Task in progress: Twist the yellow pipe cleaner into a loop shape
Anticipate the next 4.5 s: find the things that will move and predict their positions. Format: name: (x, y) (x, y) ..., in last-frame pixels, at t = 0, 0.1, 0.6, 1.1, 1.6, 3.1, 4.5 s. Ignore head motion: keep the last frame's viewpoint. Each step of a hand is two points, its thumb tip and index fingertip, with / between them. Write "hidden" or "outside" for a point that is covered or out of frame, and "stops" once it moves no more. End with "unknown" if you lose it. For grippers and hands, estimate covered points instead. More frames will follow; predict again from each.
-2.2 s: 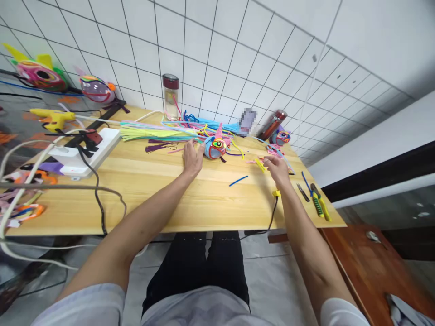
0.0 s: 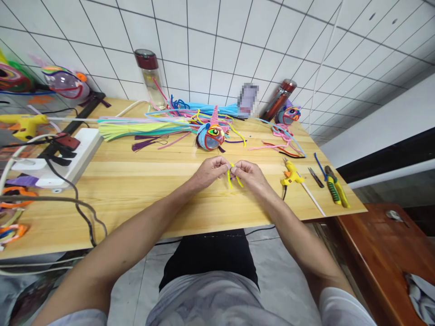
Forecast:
yellow pipe cleaner: (230, 170) (229, 169) (232, 163) (226, 155) (227, 163) (232, 159) (231, 154)
left hand: (232, 167)/(228, 169) (231, 167)/(228, 169) (232, 169)/(228, 172) (225, 158)/(222, 164) (227, 166)/(223, 171) (229, 162)/(227, 167) (230, 159)/(227, 162)
right hand: (229, 168)/(233, 175) (231, 169)/(235, 175) (231, 162)/(235, 165) (229, 152)/(234, 158) (231, 162)/(228, 163) (234, 160)/(238, 162) (236, 157)/(235, 156)

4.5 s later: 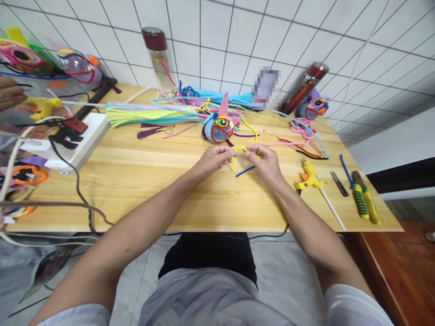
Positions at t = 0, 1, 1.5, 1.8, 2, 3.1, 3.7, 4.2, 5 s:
yellow pipe cleaner: (239, 149) (237, 151) (235, 147) (237, 148) (238, 150) (236, 147) (236, 149) (236, 157) (236, 157)
left hand: (236, 154)/(234, 158) (234, 150)/(230, 159) (229, 147)/(229, 152) (232, 150)/(230, 156) (234, 152)/(232, 159) (230, 147)/(231, 152) (236, 158)/(238, 142) (236, 162)/(240, 152) (234, 157)/(236, 155)
right hand: (244, 153)/(243, 151) (242, 157)/(239, 156) (243, 156)/(241, 158) (241, 156)/(242, 156) (244, 155)/(242, 157) (239, 159)/(239, 159) (242, 160)/(247, 165) stops

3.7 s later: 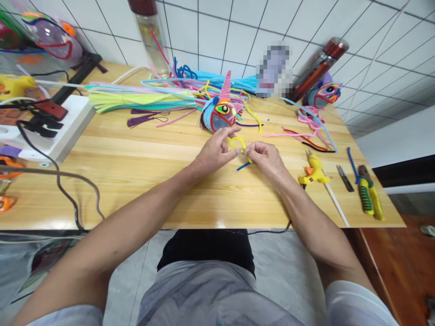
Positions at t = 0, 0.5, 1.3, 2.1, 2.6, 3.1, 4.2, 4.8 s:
yellow pipe cleaner: (239, 139) (238, 149) (238, 148) (235, 152) (239, 145) (238, 148) (238, 137) (240, 141)
left hand: (238, 150)/(241, 132) (238, 155)/(243, 143) (237, 148)/(239, 146) (238, 153)/(239, 155) (238, 136)/(231, 146) (236, 142)/(237, 141) (243, 142)/(236, 139) (240, 136)/(236, 134)
right hand: (245, 152)/(251, 158) (245, 153)/(249, 159) (246, 152)/(249, 157) (241, 155)/(243, 160) (247, 147)/(247, 154) (244, 151)/(241, 149) (246, 147)/(246, 149) (244, 152)/(246, 154)

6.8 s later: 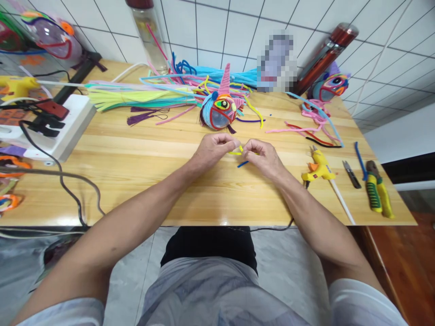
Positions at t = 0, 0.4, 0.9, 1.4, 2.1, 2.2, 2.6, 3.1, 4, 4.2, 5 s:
right hand: (245, 155)/(244, 157) (245, 154)/(245, 155) (247, 152)/(247, 153) (245, 153)/(247, 155) (245, 153)/(247, 156) (245, 153)/(246, 156) (241, 152)/(245, 152) (244, 150)/(246, 152) (241, 149)/(246, 152) (241, 150)/(245, 152) (244, 144)/(248, 149)

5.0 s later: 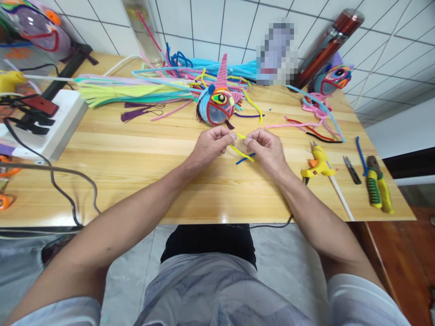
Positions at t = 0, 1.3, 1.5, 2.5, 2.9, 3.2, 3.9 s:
yellow pipe cleaner: (237, 143) (250, 128) (245, 123) (246, 147) (245, 147) (244, 141) (245, 140)
left hand: (239, 136)/(232, 141) (241, 139)/(239, 147) (241, 140)/(238, 147) (246, 146)/(235, 155) (243, 144)/(236, 155) (243, 143)/(235, 150) (240, 142)/(235, 149)
right hand: (242, 141)/(246, 145) (268, 125)/(267, 131) (258, 131)/(258, 136) (242, 138)/(246, 145) (244, 138)/(246, 143) (245, 137)/(248, 143) (250, 140)/(251, 142)

